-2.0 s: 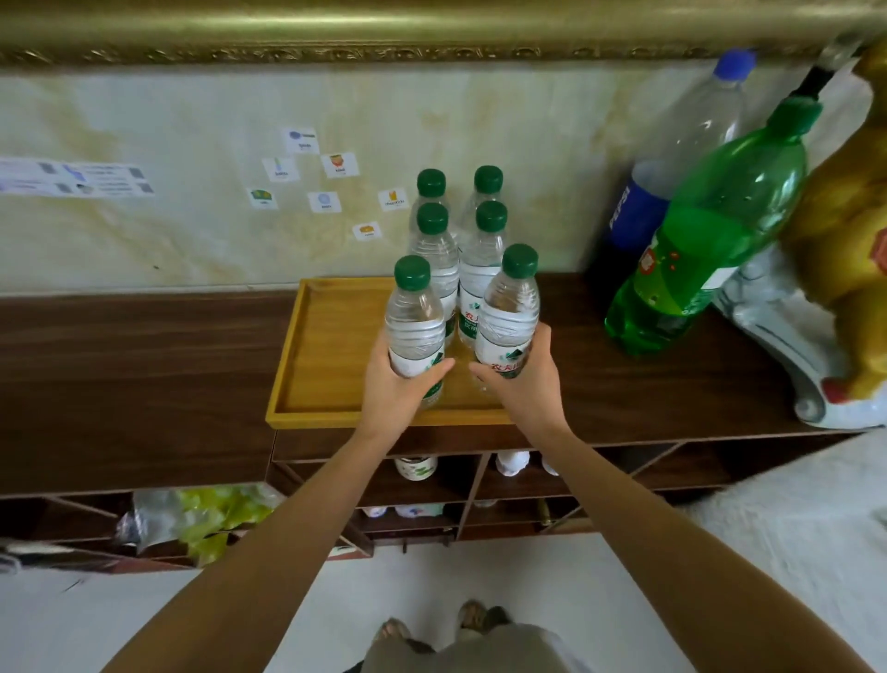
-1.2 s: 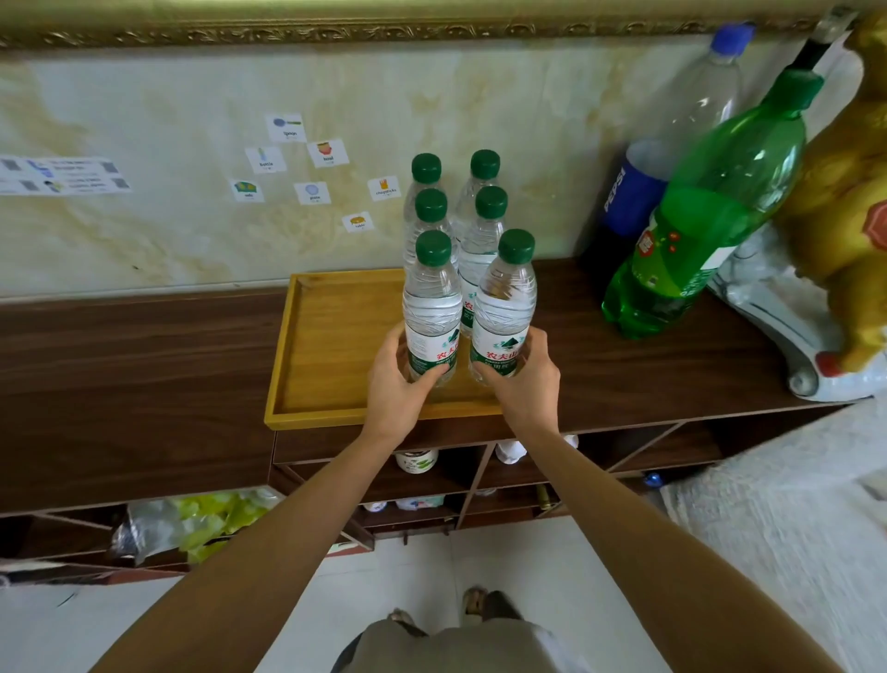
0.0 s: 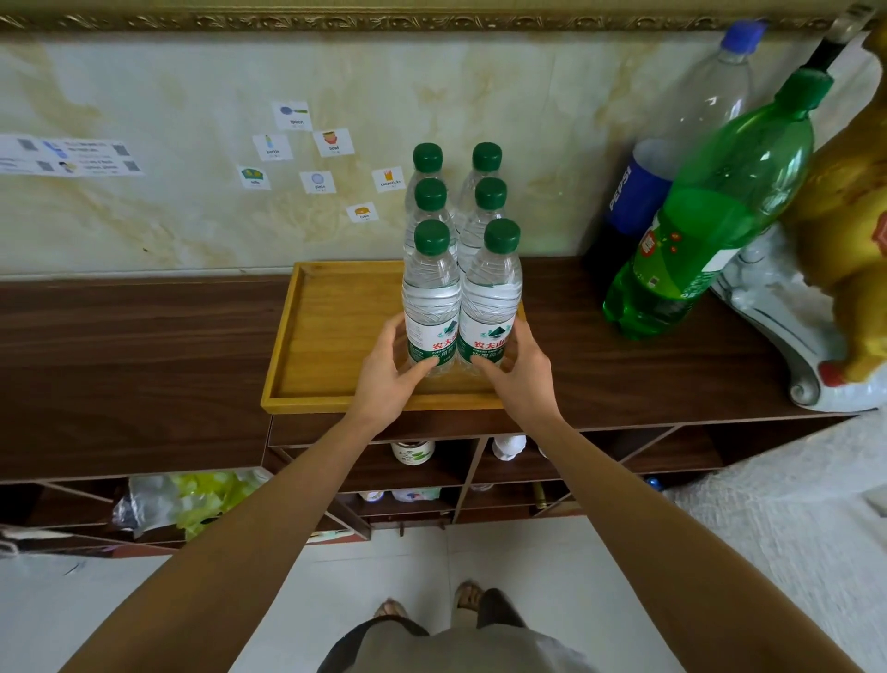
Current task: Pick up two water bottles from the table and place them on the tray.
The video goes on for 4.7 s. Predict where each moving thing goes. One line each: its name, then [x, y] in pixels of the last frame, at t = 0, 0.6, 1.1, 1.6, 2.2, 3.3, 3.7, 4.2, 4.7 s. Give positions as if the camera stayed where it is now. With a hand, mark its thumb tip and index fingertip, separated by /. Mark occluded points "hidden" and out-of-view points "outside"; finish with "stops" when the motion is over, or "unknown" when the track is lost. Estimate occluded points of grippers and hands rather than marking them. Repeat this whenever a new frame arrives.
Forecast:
left hand: [437, 359]/[411, 311] [340, 413]/[330, 381] outside unknown
right hand: [473, 360]/[499, 310] [434, 389]/[447, 361] outside unknown

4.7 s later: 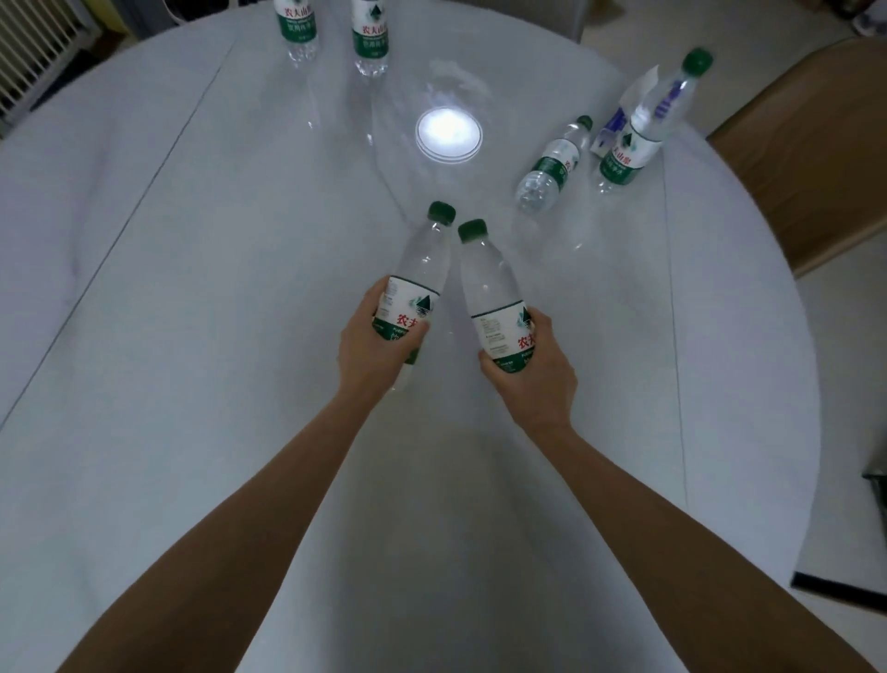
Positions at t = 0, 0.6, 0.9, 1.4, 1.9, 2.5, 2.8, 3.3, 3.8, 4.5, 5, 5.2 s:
green-capped water bottle: [412, 294] outside outside hidden hidden hidden hidden hidden hidden hidden hidden hidden
green-capped water bottle: [498, 308] outside outside hidden hidden hidden hidden hidden hidden hidden hidden hidden
left hand: [428, 323]/[391, 282] outside/[769, 667] outside unknown
right hand: [479, 353]/[521, 309] outside outside unknown

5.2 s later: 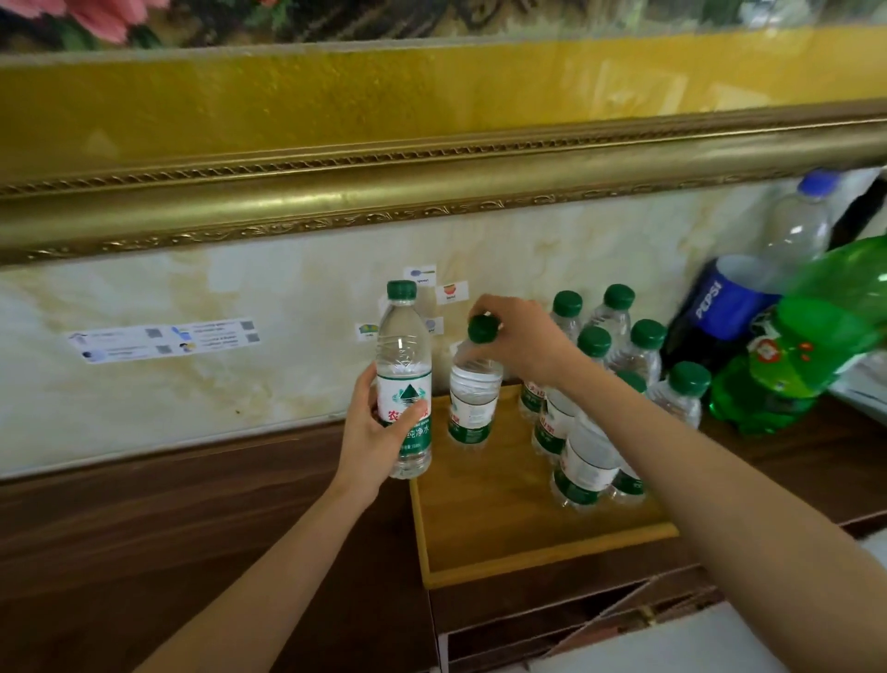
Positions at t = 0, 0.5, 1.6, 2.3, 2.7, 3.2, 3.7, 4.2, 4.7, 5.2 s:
green-capped water bottle: [403, 380] [457, 367] [465, 365] [467, 382] hidden hidden hidden hidden hidden hidden
green-capped water bottle: [474, 384] [513, 362] [511, 364] [514, 368] hidden hidden hidden hidden hidden hidden
left hand: [424, 407]/[389, 361] [471, 404]/[446, 361] [475, 406]/[449, 361] [321, 501]/[307, 469] outside unknown
right hand: [470, 349]/[471, 324] [509, 326]/[507, 304] [507, 337]/[511, 308] [370, 387]/[356, 353] outside unknown

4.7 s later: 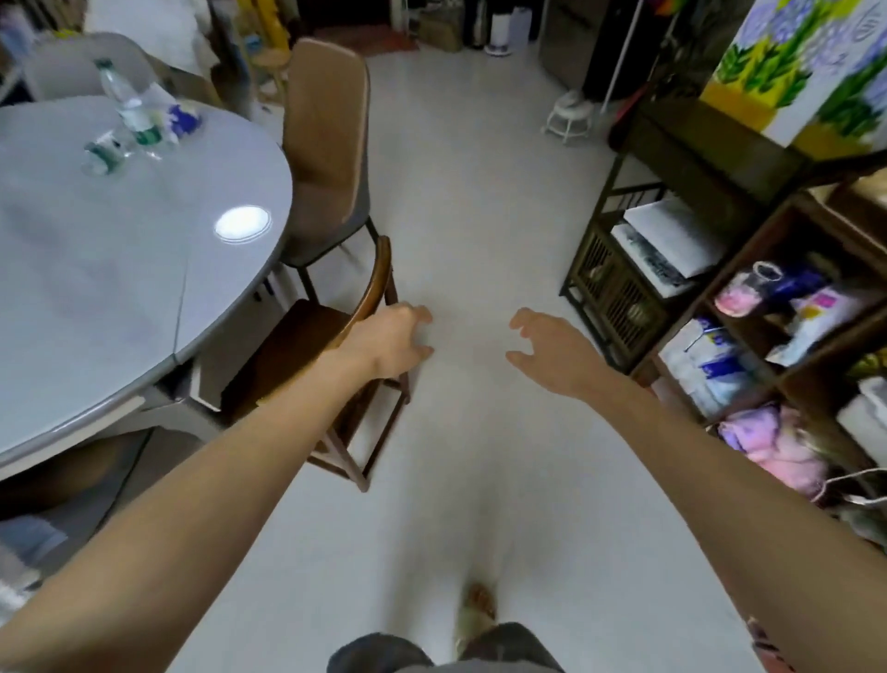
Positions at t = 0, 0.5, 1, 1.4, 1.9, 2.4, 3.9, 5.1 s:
green-capped water bottle: [108, 151] [108, 151] [108, 151] [108, 151] [108, 151] [108, 151] [167, 142] [588, 176]
green-capped water bottle: [132, 110] [132, 110] [132, 110] [132, 110] [132, 110] [128, 105] [178, 130] [525, 189]
left hand: [432, 350]/[431, 318] [458, 193]/[453, 180] [404, 113]/[393, 110] [317, 108]/[298, 107] [209, 106]/[182, 104] [140, 133]/[110, 136] [176, 136]/[171, 145] [577, 160]/[590, 185]
right hand: [508, 349]/[513, 323] [505, 186]/[508, 177] [442, 107]/[440, 101] [345, 85]/[337, 83] [227, 86]/[216, 80] [136, 109]/[126, 93] [167, 121]/[164, 126] [551, 165]/[538, 186]

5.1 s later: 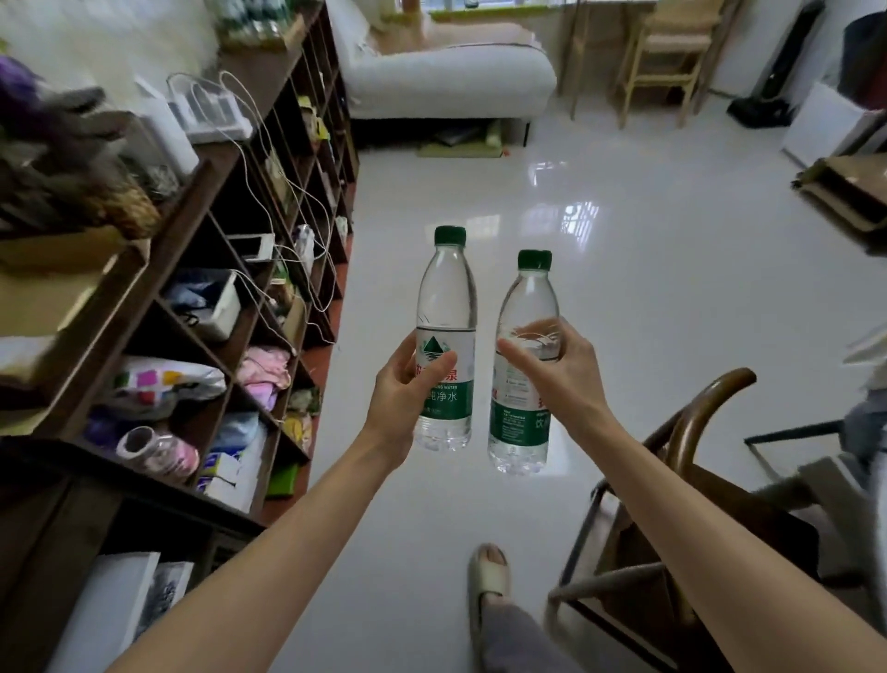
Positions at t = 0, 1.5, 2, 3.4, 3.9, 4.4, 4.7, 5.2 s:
green-capped water bottle: [445, 341] [357, 10] outside outside outside stops
green-capped water bottle: [524, 364] [391, 21] outside outside outside stops
left hand: [451, 358]/[446, 334] [361, 18]/[356, 20] outside outside outside [258, 5]/[238, 3] stops
right hand: [499, 343]/[517, 335] [379, 5]/[384, 7] outside outside outside outside stops

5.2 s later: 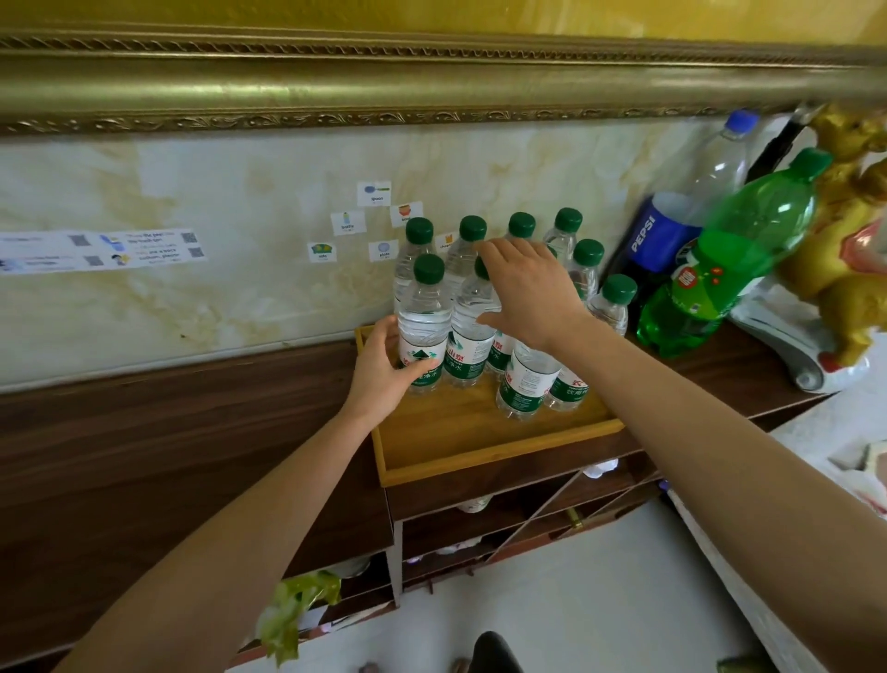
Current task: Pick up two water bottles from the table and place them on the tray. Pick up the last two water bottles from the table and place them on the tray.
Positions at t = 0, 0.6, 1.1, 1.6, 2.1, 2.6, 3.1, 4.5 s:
green-capped water bottle: [424, 323] [443, 340] hidden hidden hidden hidden hidden hidden
green-capped water bottle: [473, 323] [496, 338] hidden hidden hidden hidden hidden hidden
left hand: [437, 359]/[400, 315] [212, 551]/[169, 514] unknown
right hand: [479, 318]/[480, 246] [290, 470]/[270, 431] unknown

